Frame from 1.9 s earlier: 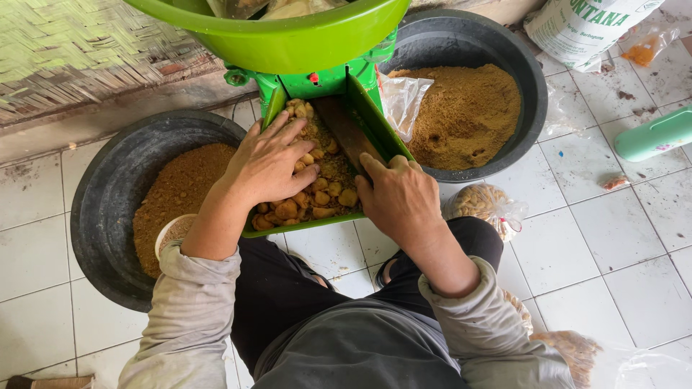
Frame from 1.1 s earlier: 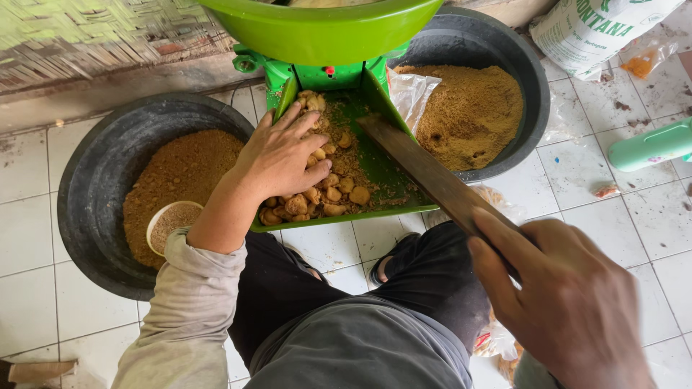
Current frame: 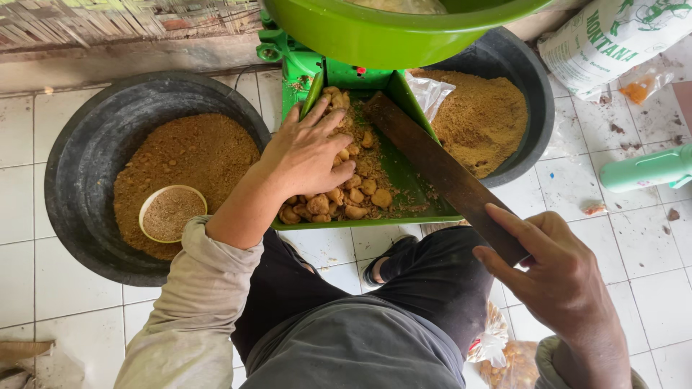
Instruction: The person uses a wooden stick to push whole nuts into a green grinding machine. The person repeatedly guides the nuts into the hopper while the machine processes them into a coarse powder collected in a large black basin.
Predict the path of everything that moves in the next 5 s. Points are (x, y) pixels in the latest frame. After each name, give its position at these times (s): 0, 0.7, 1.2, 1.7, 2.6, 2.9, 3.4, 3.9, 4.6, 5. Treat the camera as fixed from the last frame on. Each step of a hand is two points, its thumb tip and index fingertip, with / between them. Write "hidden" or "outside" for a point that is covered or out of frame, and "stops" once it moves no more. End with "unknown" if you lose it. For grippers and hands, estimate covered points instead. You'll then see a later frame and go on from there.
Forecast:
flat wooden stick: (446, 175) (515, 245) (436, 198) (397, 152) (426, 165) (493, 216) (420, 153) (509, 266) (435, 204) (413, 157)
right hand: (484, 256)/(495, 211) (547, 271)/(562, 249) (483, 261)/(498, 240) (407, 200)/(422, 176) (458, 228)/(473, 199) (547, 295)/(557, 259) (455, 202)/(465, 179) (601, 353)/(604, 315) (474, 273)/(490, 246) (431, 210)/(447, 185)

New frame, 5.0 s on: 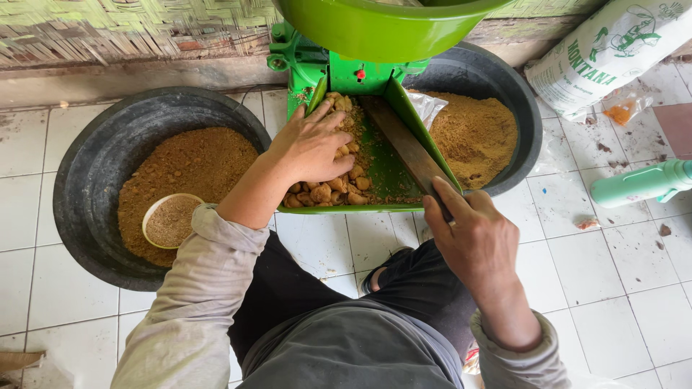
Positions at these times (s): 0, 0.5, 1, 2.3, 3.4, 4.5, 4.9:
flat wooden stick: (410, 152) (404, 152) (393, 138) (477, 219) (409, 160) (384, 138) (392, 143)
right hand: (427, 201)/(441, 178) (415, 200)/(428, 177) (400, 181)/(411, 161) (536, 291)/(543, 257) (435, 213)/(445, 192) (395, 185)/(405, 162) (406, 187)/(414, 161)

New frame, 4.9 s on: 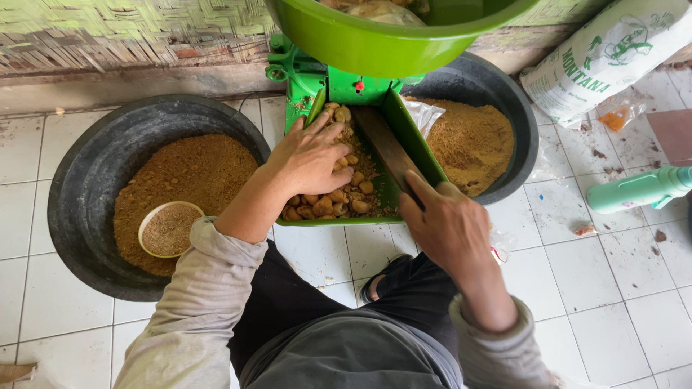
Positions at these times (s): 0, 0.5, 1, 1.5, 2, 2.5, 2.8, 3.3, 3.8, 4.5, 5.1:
flat wooden stick: (391, 151) (477, 218) (426, 195) (399, 164) (405, 172) (413, 180) (404, 172) (403, 164) (394, 167) (382, 147) (431, 186)
right hand: (406, 195)/(413, 169) (586, 279)/(574, 249) (464, 245)/(470, 221) (421, 220)/(431, 197) (442, 229)/(452, 205) (434, 227)/(445, 203) (431, 229)/(442, 206) (437, 217)/(445, 201) (417, 224)/(429, 204) (387, 189)/(400, 167) (486, 233)/(492, 221)

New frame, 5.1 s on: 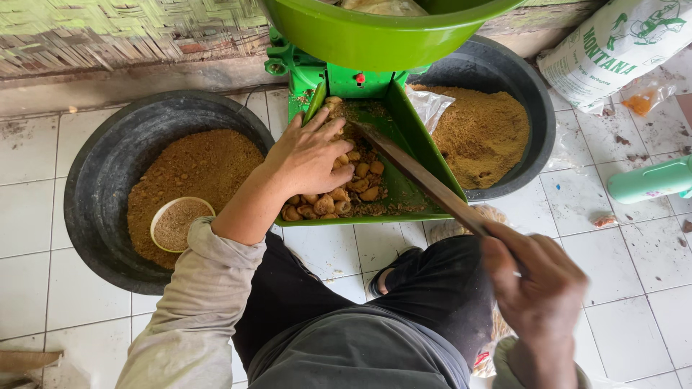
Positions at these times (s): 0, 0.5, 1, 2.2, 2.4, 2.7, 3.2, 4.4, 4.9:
flat wooden stick: (430, 185) (455, 190) (509, 187) (460, 178) (463, 174) (461, 175) (461, 176) (461, 179) (419, 170)
pile of brown nuts: (338, 178) (337, 175) (338, 181) (334, 180) (335, 178) (341, 175) (374, 170) (340, 169) (343, 171)
left hand: (348, 171)/(345, 149) (348, 169)/(343, 146) (343, 142)/(352, 134) (355, 136)/(349, 129) (345, 123)/(345, 103) (360, 129)/(355, 116) (377, 147)/(367, 127) (327, 149)/(331, 124) (336, 153)/(342, 139)
right hand: (489, 235)/(495, 221) (543, 241)/(533, 231) (608, 278)/(573, 272) (513, 230)/(496, 227) (513, 230)/(495, 225) (513, 229)/(495, 225) (512, 227)/(494, 225) (542, 236)/(548, 222) (458, 225)/(480, 209)

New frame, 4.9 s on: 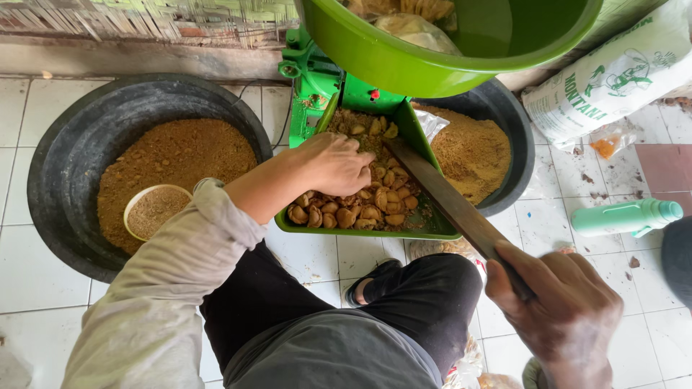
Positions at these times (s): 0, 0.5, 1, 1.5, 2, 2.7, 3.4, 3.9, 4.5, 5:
flat wooden stick: (452, 205) (433, 190) (414, 169) (410, 162) (397, 184) (412, 172) (413, 176) (405, 178) (443, 192) (427, 178)
left hand: (362, 172)/(365, 158) (370, 177)/(365, 161) (372, 178)/(362, 167) (373, 181)/(361, 171) (374, 179)/(360, 172) (374, 183)/(362, 173) (373, 189)/(363, 172) stops
right hand: (486, 264)/(507, 251) (451, 232)/(472, 220) (426, 223)/(444, 206) (419, 210)/(438, 192) (417, 238)/(437, 221) (431, 226)/(449, 207) (437, 232)/(449, 214) (431, 236)/(445, 219) (468, 244)/(483, 233) (449, 236)/(466, 223)

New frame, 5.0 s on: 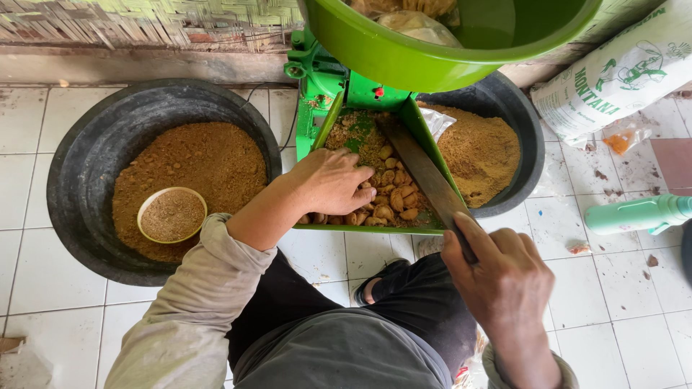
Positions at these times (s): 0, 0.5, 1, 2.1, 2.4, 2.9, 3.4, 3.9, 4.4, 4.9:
flat wooden stick: (425, 177) (410, 161) (415, 165) (509, 233) (488, 227) (491, 250) (443, 198) (427, 176) (430, 179) (428, 197)
left hand: (371, 194)/(362, 176) (371, 196)/(360, 178) (372, 195)/(361, 177) (370, 196)/(363, 175) (370, 197)/(360, 179) (368, 190)/(372, 158) (369, 190)/(376, 171) stops
right hand: (449, 234)/(465, 221) (421, 209)/(438, 190) (433, 217)/(448, 193) (582, 307)/(586, 281) (557, 301)/(566, 277) (559, 319)/(562, 294) (471, 263)/(481, 242) (448, 230)/(459, 211) (458, 228)/(467, 212) (462, 255)/(471, 236)

